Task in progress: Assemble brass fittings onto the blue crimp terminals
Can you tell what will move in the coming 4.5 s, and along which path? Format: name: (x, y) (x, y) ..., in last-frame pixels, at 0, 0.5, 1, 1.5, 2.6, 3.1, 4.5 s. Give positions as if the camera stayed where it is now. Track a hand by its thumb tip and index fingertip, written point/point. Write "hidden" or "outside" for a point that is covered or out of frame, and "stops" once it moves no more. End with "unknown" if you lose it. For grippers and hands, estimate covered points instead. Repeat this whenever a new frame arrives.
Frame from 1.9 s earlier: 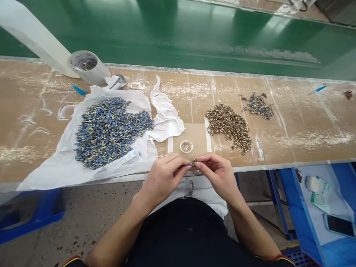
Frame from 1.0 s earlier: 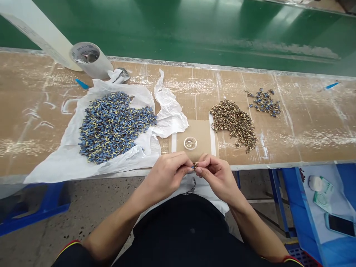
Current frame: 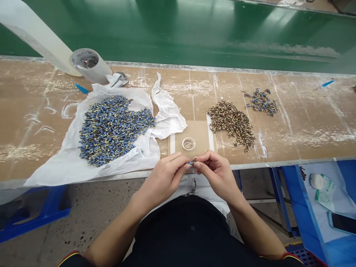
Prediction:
blue crimp terminal: (191, 162) (196, 165) (199, 172) hidden hidden hidden hidden
small brass fitting: (194, 160) (199, 162) (201, 169) hidden hidden hidden hidden
left hand: (190, 165)/(190, 172) (196, 168)/(191, 179) (201, 175)/(195, 188) (199, 186)/(193, 200) (128, 140)/(126, 138) (134, 148)/(132, 147) (141, 149)/(147, 149)
right hand: (196, 164)/(197, 164) (203, 161)/(201, 173) (202, 171)/(202, 181) (199, 184)/(202, 193) (267, 116)/(263, 123) (274, 122)/(271, 122) (268, 136)/(266, 137)

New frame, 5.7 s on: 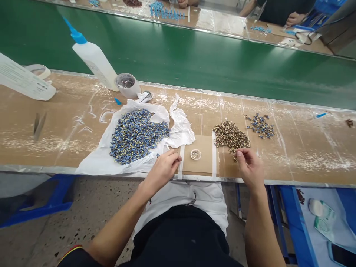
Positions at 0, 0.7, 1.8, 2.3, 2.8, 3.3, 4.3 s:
small brass fitting: (236, 155) (198, 152) (204, 156) (199, 159) (198, 158) (196, 158) (227, 153)
left hand: (178, 161)/(181, 164) (185, 165)/(189, 162) (193, 165)/(195, 164) (192, 165)/(196, 164) (193, 165)/(195, 164) (192, 165)/(195, 165) (191, 163)/(192, 161)
right hand: (238, 153)/(236, 153) (201, 154)/(199, 156) (207, 156)/(205, 156) (202, 160)/(200, 162) (200, 160)/(198, 162) (200, 161)/(197, 162) (229, 157)/(226, 153)

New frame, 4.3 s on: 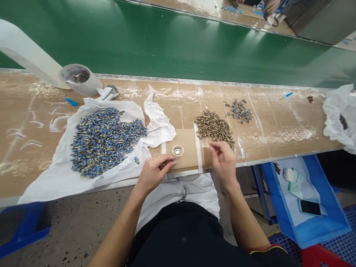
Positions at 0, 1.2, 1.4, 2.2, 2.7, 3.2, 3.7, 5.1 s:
blue crimp terminal: (176, 159) (181, 166) (190, 167) (196, 164) (198, 162) (194, 166) (195, 151) (186, 147)
small brass fitting: (210, 145) (214, 151) (204, 158) (199, 162) (202, 160) (197, 162) (200, 148) hidden
left hand: (174, 162)/(176, 160) (180, 168)/(183, 165) (189, 170)/(191, 168) (196, 166)/(193, 168) (191, 161)/(187, 173) (184, 162)/(180, 178) (192, 154)/(185, 161) (183, 150)/(176, 168)
right hand: (212, 149)/(209, 146) (216, 154)/(214, 152) (207, 161)/(204, 157) (201, 165)/(199, 164) (205, 164)/(206, 167) (200, 166)/(209, 174) (203, 151)/(209, 156) (188, 143)/(194, 160)

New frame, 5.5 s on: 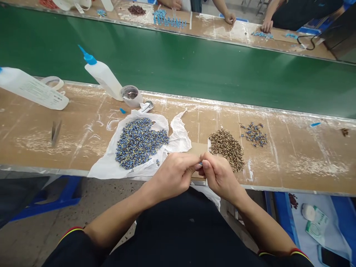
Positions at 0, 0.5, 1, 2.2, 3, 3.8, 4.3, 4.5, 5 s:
left hand: (196, 166)/(193, 177) (199, 163)/(197, 176) (199, 171)/(196, 185) (169, 164)/(172, 163) (161, 158)/(158, 158) (159, 156)/(160, 155) (177, 164)/(178, 163) (183, 169)/(184, 168) (183, 169)/(185, 169)
right hand: (202, 163)/(204, 172) (203, 156)/(200, 171) (198, 166)/(199, 180) (199, 163)/(200, 164) (258, 164)/(257, 168) (262, 147)/(261, 148) (240, 159)/(239, 157) (197, 171)/(196, 165) (190, 167)/(188, 164)

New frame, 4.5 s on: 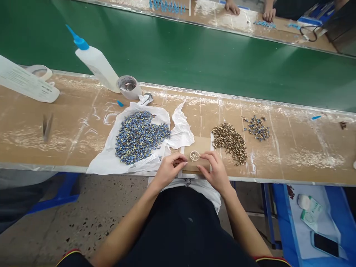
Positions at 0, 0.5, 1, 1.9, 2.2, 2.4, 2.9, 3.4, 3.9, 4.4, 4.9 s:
small brass fitting: hidden hidden hidden (199, 156) (194, 158) (193, 158) (192, 160) (191, 158) (190, 157) (199, 153) (226, 151)
right hand: (201, 165)/(201, 158) (194, 161)/(192, 158) (199, 159)/(197, 158) (202, 156)/(200, 157) (196, 159)/(194, 160) (196, 160)/(194, 161) (194, 160)/(192, 162) (193, 161)/(191, 162) (192, 160)/(190, 163) (202, 155)/(201, 157) (226, 153)/(224, 149)

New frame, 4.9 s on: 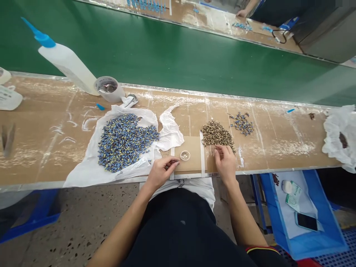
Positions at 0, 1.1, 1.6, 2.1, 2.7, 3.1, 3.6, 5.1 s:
blue crimp terminal: (179, 162) hidden (186, 146) (189, 157) (189, 160) (187, 167) (181, 173) (181, 234)
small brass fitting: (215, 148) hidden (209, 140) (194, 155) (194, 159) (191, 166) (186, 171) (185, 237)

